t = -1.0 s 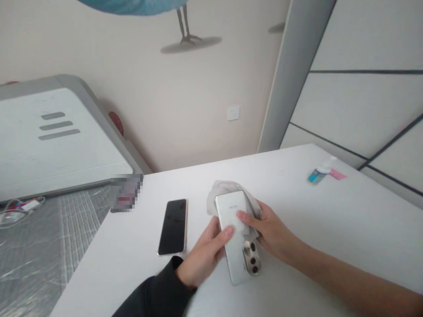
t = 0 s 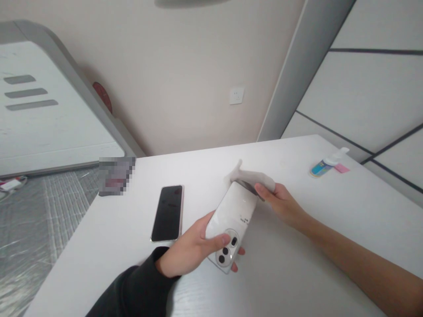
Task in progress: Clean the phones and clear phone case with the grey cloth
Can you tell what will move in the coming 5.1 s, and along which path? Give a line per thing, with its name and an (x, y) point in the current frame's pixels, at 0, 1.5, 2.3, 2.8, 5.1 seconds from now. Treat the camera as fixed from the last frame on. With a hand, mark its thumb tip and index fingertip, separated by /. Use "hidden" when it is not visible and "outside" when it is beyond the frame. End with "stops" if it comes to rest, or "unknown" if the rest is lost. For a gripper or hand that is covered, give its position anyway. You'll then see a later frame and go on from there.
white smartphone: (231, 225) (225, 216) (225, 235) (231, 223) (227, 224)
grey cloth: (251, 180) (244, 196) (233, 222) (246, 195) (235, 201)
left hand: (236, 236)/(237, 220) (235, 235)/(231, 225) (237, 242)/(240, 256) (234, 233)/(241, 234) (233, 224)/(238, 211)
right hand: (248, 188)/(242, 196) (242, 212)/(238, 202) (238, 257)/(224, 226) (233, 262)/(227, 206) (245, 218)/(225, 196)

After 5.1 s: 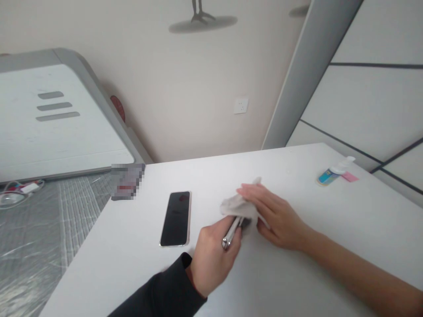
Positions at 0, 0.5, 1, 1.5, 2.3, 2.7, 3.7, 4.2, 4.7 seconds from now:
white smartphone: (234, 229) (234, 229) (232, 214) (237, 225) (239, 219) (242, 221) (239, 245) (238, 252) (239, 251)
grey cloth: (242, 206) (244, 204) (256, 228) (258, 217) (259, 210) (260, 207) (262, 211) (255, 217) (253, 216)
left hand: (240, 229)/(245, 217) (237, 229)/(242, 237) (228, 220)/(221, 205) (229, 210)/(246, 213) (249, 231)/(253, 239) (253, 238)/(256, 254) (251, 256)/(252, 284) (253, 259)/(254, 291) (248, 245)/(253, 276)
right hand: (253, 224)/(233, 201) (263, 214)/(240, 201) (247, 219)/(239, 219) (244, 223)/(241, 217) unknown

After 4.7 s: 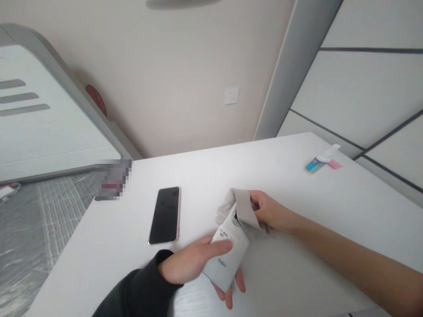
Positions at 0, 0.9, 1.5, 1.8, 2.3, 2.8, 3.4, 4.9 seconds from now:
white smartphone: (228, 245) (231, 247) (229, 234) (228, 232) (230, 233) (231, 232) (225, 215) (224, 226)
grey cloth: (242, 209) (245, 213) (230, 230) (242, 208) (243, 209) (230, 233) (212, 249) (230, 190)
left hand: (236, 239)/(242, 268) (220, 217)/(253, 277) (212, 210)/(248, 239) (212, 208)/(251, 257) (214, 211)/(254, 247) (209, 210)/(253, 239) (196, 202)/(241, 228) (204, 206)/(248, 217)
right hand: (235, 224)/(231, 212) (236, 218)/(234, 210) (234, 237)/(212, 223) (237, 218)/(222, 189) (236, 221)/(224, 193) (248, 247)/(228, 236) outside/(227, 284) (233, 241)/(221, 197)

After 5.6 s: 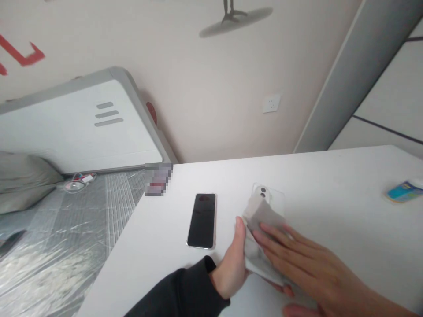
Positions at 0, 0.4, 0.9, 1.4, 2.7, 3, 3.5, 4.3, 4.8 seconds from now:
white smartphone: (266, 229) (258, 220) (269, 239) (278, 254) (286, 247) (286, 243) (284, 259) (282, 235) (276, 260)
grey cloth: (262, 236) (262, 251) (271, 233) (276, 245) (299, 240) (304, 247) (305, 262) (298, 235) (304, 239)
left hand: (244, 216)/(285, 223) (233, 207)/(278, 214) (240, 212)/(287, 224) (272, 244)/(293, 249) (251, 228)/(282, 221) (281, 240)/(281, 230) (269, 234)/(283, 223) (275, 238)/(302, 263) (261, 226)/(305, 294)
right hand: (284, 298)/(266, 240) outside/(266, 252) (291, 278)/(277, 210) (293, 279)/(266, 234) (323, 241)/(309, 242) (297, 232)/(288, 241) (289, 238)/(283, 255) (297, 216)/(286, 215) (292, 218)/(298, 239)

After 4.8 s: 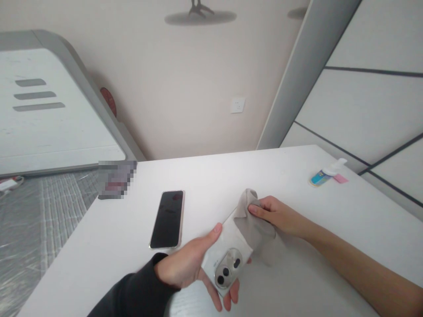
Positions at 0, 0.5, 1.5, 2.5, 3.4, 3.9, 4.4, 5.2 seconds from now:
white smartphone: (231, 247) (233, 248) (233, 247) (235, 252) (226, 249) (224, 251) (220, 256) (223, 253)
grey cloth: (254, 224) (255, 222) (255, 221) (228, 246) (227, 253) (223, 258) (223, 261) (218, 271)
left hand: (220, 218)/(253, 270) (219, 219)/(254, 284) (222, 220)/(246, 284) (213, 210)/(245, 216) (209, 210)/(242, 217) (208, 208)/(244, 218) (204, 205)/(238, 217) (207, 206)/(238, 212)
right hand: (246, 207)/(251, 225) (248, 204)/(247, 218) (251, 213)/(247, 218) (227, 284)/(219, 221) outside/(215, 244) outside/(217, 261) outside/(214, 268) outside/(213, 252)

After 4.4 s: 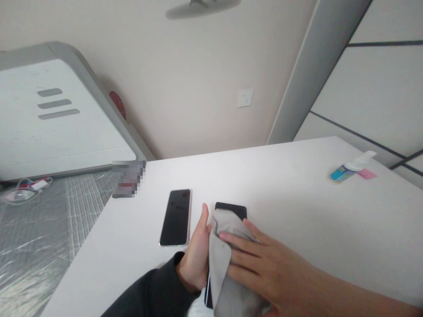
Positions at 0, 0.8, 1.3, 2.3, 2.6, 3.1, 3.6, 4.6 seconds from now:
white smartphone: (228, 255) (231, 253) (226, 267) (223, 250) (226, 250) (227, 255) (233, 272) (239, 278)
grey cloth: (231, 262) (226, 271) (238, 249) (229, 261) (227, 269) (241, 254) (243, 244) (241, 252)
left hand: (211, 204)/(246, 216) (214, 204)/(247, 211) (218, 204)/(245, 213) (211, 204)/(241, 211) (213, 208)/(243, 213) (212, 208)/(244, 213) (216, 208)/(245, 208) (224, 213)/(255, 217)
right hand: outside/(223, 268) outside/(221, 252) outside/(224, 243) outside/(218, 260) outside/(216, 267) (237, 316)/(221, 248) outside/(225, 232) outside/(228, 238)

